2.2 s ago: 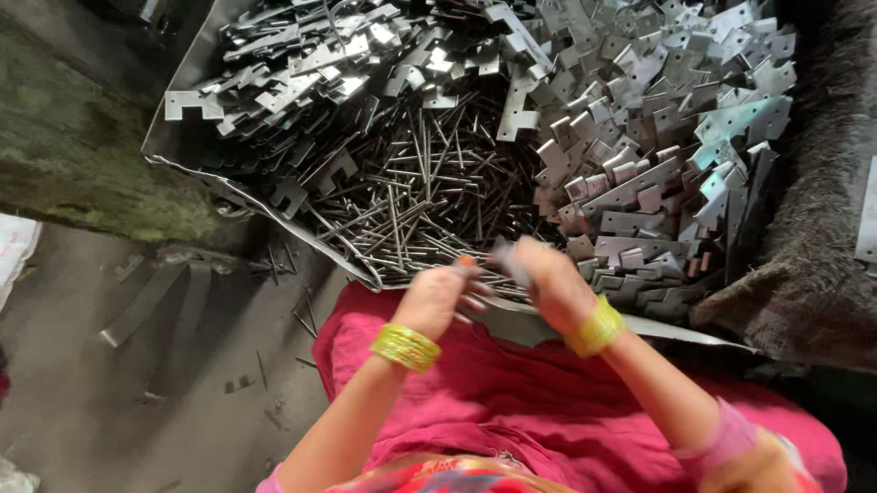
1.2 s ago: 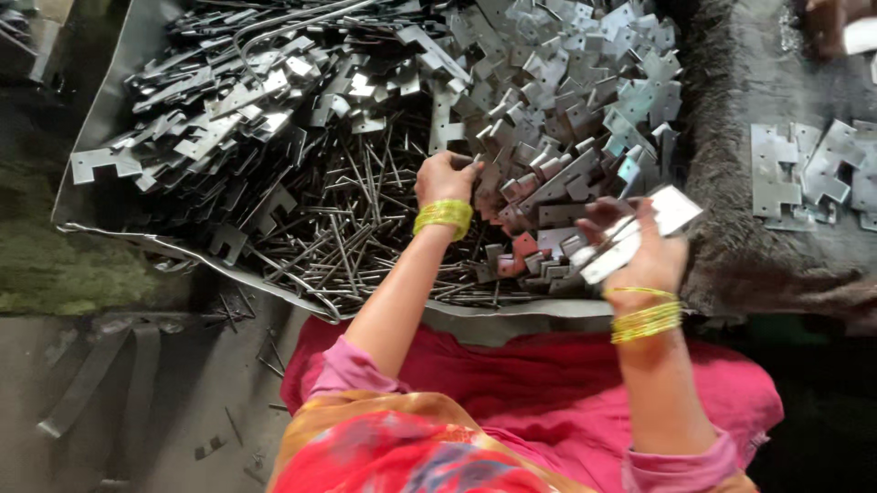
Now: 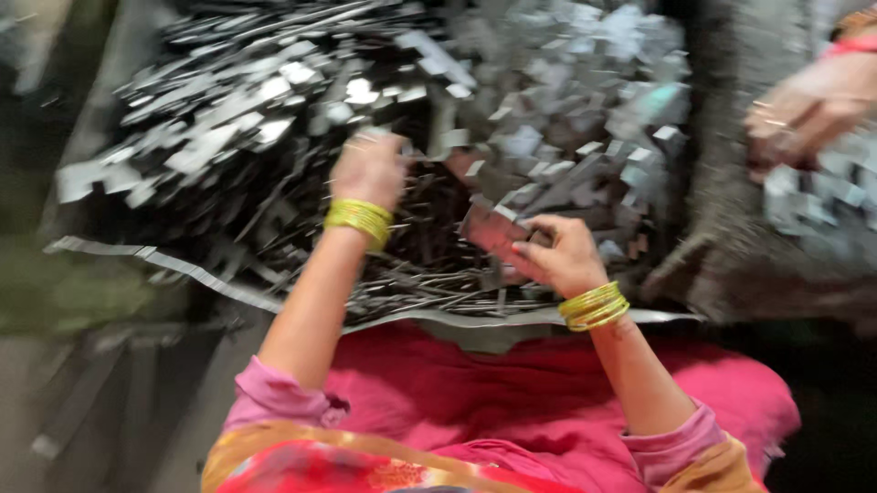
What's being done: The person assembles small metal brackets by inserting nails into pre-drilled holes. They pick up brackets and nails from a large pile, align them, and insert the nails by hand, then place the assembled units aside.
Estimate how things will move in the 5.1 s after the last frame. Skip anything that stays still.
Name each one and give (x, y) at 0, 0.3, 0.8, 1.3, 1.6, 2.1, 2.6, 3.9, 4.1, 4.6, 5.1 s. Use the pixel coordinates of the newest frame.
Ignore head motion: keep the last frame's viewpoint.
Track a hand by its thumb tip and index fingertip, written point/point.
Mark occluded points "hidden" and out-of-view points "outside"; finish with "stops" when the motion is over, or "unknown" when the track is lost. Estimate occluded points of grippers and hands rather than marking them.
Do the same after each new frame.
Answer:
notched metal hinge leaf: (499, 236) (732, 181) (772, 95) (716, 96) (716, 96) hidden hidden hidden hidden hidden hidden
notched metal hinge leaf: (504, 233) (742, 180) (779, 93) (720, 95) (720, 95) hidden hidden hidden hidden hidden hidden
notched metal hinge leaf: hidden (371, 93) (448, 246) (468, 258) (417, 173) (569, 219) (499, 257) (716, 114) (789, 118) hidden hidden
notched metal hinge leaf: hidden hidden hidden hidden hidden hidden (417, 254) (722, 112) (794, 116) hidden hidden
notched metal hinge leaf: hidden hidden hidden hidden hidden hidden hidden hidden hidden (437, 241) (485, 210)
left hand: (406, 164)/(400, 152) (386, 128)/(383, 132) (429, 233)/(440, 237) (438, 245)/(457, 256) (338, 254)/(355, 250) (467, 162)/(456, 140) (393, 259)/(391, 243) (281, 170)/(279, 172) (305, 162)/(303, 155) (379, 254)/(368, 228) (419, 201)/(415, 192)
right hand: (519, 246)/(521, 230) (709, 200)/(728, 186) (757, 108)/(801, 109) (472, 272)/(453, 230) (407, 174)/(410, 173) (562, 227)/(568, 210) (487, 235)/(472, 235) (721, 132)/(750, 122) (789, 112)/(846, 104) (419, 238)/(409, 232) (489, 217)/(504, 215)

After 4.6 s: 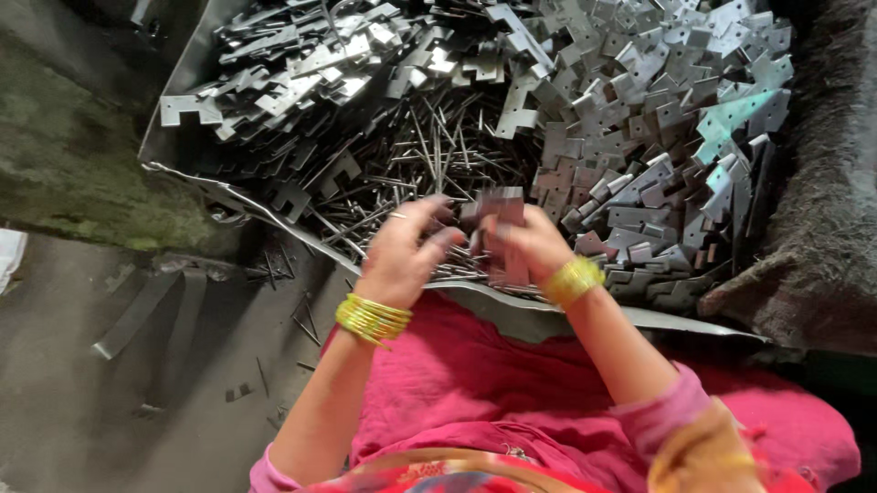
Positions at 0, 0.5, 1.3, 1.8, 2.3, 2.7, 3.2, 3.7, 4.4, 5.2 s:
notched metal hinge leaf: (504, 233) (565, 211) (591, 229) (518, 231) (533, 245) outside hidden hidden hidden hidden
steel nail: hidden (524, 211) (505, 225) (493, 234) hidden hidden hidden hidden hidden hidden
notched metal hinge leaf: hidden hidden hidden (502, 252) (541, 240) outside hidden hidden hidden hidden
notched metal hinge leaf: hidden hidden hidden hidden hidden (420, 98) (532, 261) (475, 177) (590, 249) (514, 244)
notched metal hinge leaf: hidden hidden hidden hidden hidden hidden hidden hidden (530, 203) (507, 235)
left hand: (453, 235)/(446, 207) (497, 189)/(494, 178) (572, 246)/(578, 234) (495, 255)/(499, 251) (458, 118)/(447, 114) (404, 105)/(406, 96) (508, 255)/(506, 243) (423, 239)/(419, 228) (523, 189)/(523, 175) (489, 220)/(494, 218)
right hand: (488, 226)/(478, 218) (567, 219)/(584, 220) (606, 234)/(555, 220) (513, 217)/(526, 197) (537, 256)/(545, 242) (862, 189)/outside (559, 232)/(546, 221) (481, 189)/(489, 191) (589, 225)/(579, 215) (533, 259)/(534, 230)

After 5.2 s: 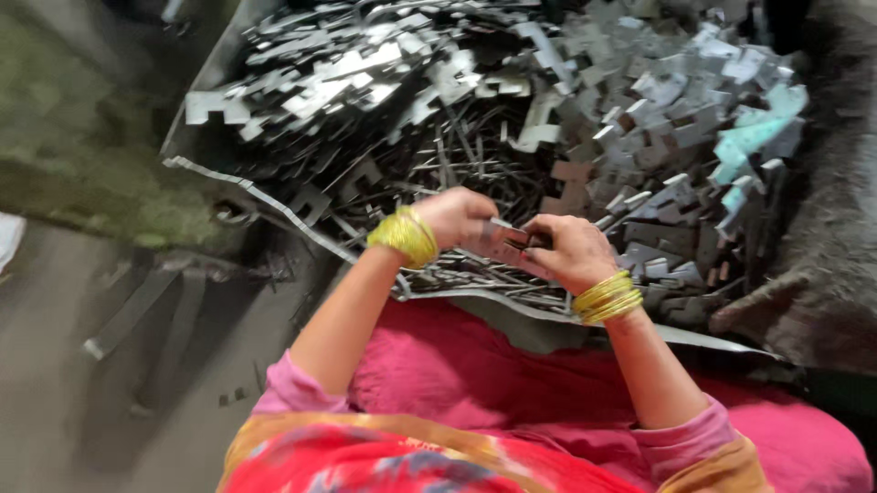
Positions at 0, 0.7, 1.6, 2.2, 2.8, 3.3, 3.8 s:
notched metal hinge leaf: (511, 244) outside hidden hidden hidden hidden hidden
notched metal hinge leaf: (504, 236) outside hidden hidden hidden hidden hidden
notched metal hinge leaf: hidden (522, 174) (580, 181) (596, 267) (523, 221) (779, 177) outside
notched metal hinge leaf: (537, 120) (537, 120) (537, 120) (546, 232) (505, 232) (786, 174) outside
notched metal hinge leaf: hidden hidden hidden hidden hidden (411, 103) (562, 203)
left hand: (487, 221)/(491, 219) (477, 193)/(469, 182) (484, 190)/(485, 183) (547, 215)/(537, 207) (488, 262)/(489, 253) (417, 121)/(401, 111) (534, 223)/(544, 214)
right hand: (529, 258)/(530, 231) (846, 166)/(860, 172) (564, 197)/(566, 187) (584, 247)/(568, 237) (501, 223)/(510, 201) (755, 210)/(786, 212) (661, 210)/(612, 230)

